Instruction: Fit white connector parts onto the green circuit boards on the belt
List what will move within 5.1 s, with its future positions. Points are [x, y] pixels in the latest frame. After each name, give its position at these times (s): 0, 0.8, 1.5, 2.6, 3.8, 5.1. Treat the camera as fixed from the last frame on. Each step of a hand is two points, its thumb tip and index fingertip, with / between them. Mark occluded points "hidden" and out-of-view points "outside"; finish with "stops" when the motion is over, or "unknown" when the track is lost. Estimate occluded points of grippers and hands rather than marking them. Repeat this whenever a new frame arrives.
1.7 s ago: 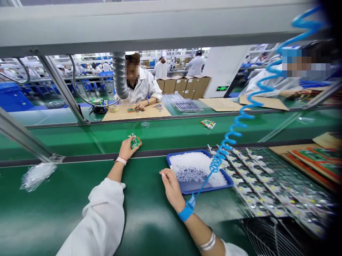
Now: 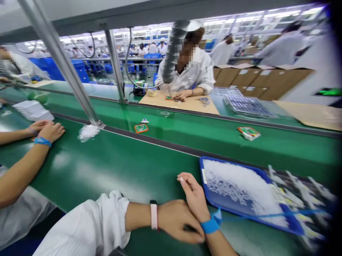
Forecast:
green circuit board with orange rim: [169, 98] [169, 98] [169, 98] [169, 98] [169, 98] [170, 182]
left hand: outside [190, 192]/[179, 200] [193, 185]/[179, 193] [188, 177]/[179, 186] [190, 176]/[189, 181] [175, 189]/[179, 173]
right hand: [181, 179]/[179, 183] [179, 193]/[171, 176] [181, 191]/[173, 178] [179, 188]/[176, 184] [181, 185]/[177, 181] [239, 193]/[237, 196]

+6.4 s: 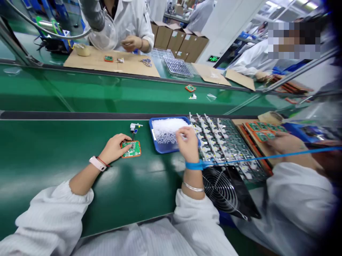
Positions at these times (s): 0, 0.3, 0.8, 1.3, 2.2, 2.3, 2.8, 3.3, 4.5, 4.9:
green circuit board with orange rim: [131, 149] [132, 147] [123, 149] [118, 153] [140, 141] [137, 112] [108, 97] [70, 99] stops
left hand: [131, 145]/[131, 141] [131, 144]/[132, 141] [132, 142]/[132, 142] [133, 144]/[133, 145] [136, 141]/[134, 128] [130, 116]/[128, 110] [108, 103]/[103, 93] [118, 130]/[119, 121] [113, 140]/[112, 133] [113, 140]/[112, 134]
right hand: [172, 135]/[171, 137] [180, 140]/[180, 143] [164, 137]/[163, 139] [136, 143]/[136, 146] [174, 129]/[172, 130] [182, 130]/[181, 130] [188, 132]/[188, 128] [186, 130]/[184, 126] [183, 141]/[180, 140] [187, 141]/[183, 139]

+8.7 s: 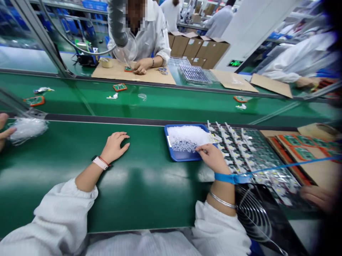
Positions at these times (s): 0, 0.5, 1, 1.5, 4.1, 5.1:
small clear plastic bag: [142, 97] [142, 97] [142, 97] [142, 97] hidden [79, 83]
left hand: [129, 143]/[129, 138] [129, 144]/[129, 138] [129, 144]/[129, 138] [128, 144]/[128, 138] [93, 94]/[94, 92] [83, 88]/[85, 91]
right hand: [201, 151]/[195, 150] [201, 150]/[196, 148] [198, 148]/[198, 150] [203, 148]/[201, 148] [204, 142]/[203, 142] unknown

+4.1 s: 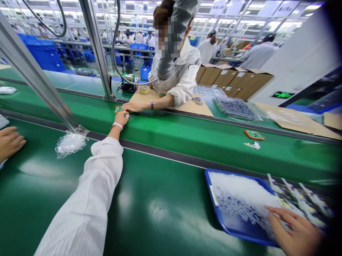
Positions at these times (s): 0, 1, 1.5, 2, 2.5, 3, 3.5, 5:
green circuit board with orange rim: [164, 96] [164, 96] [164, 96] [164, 96] [164, 96] [173, 157] [174, 161] [168, 199]
left hand: [128, 116]/[129, 114] [121, 111]/[122, 113] [71, 124]/[72, 114] [86, 150]/[82, 139] [147, 169]/[150, 151] [186, 181]/[186, 160] [190, 184]/[189, 162] [179, 205]/[179, 208]

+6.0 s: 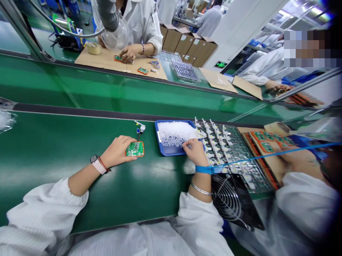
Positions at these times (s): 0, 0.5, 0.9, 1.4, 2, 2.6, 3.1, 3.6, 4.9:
green circuit board with orange rim: [135, 149] [135, 149] [135, 149] [136, 151] [136, 151] [136, 151] [136, 151] [135, 151] [115, 98]
left hand: [138, 158]/[137, 142] [137, 158]/[137, 143] [138, 159]/[137, 144] [137, 147]/[138, 145] [136, 146]/[137, 148] [136, 144]/[137, 146] [135, 144]/[137, 146] [137, 162]/[139, 144] [119, 101]/[116, 94]
right hand: [183, 145]/[183, 147] [185, 144]/[185, 146] [185, 144]/[185, 147] [143, 143]/[142, 146] [140, 146]/[139, 149] [140, 144]/[140, 148] [140, 144]/[140, 148] [143, 140]/[142, 144] [144, 139]/[144, 141]

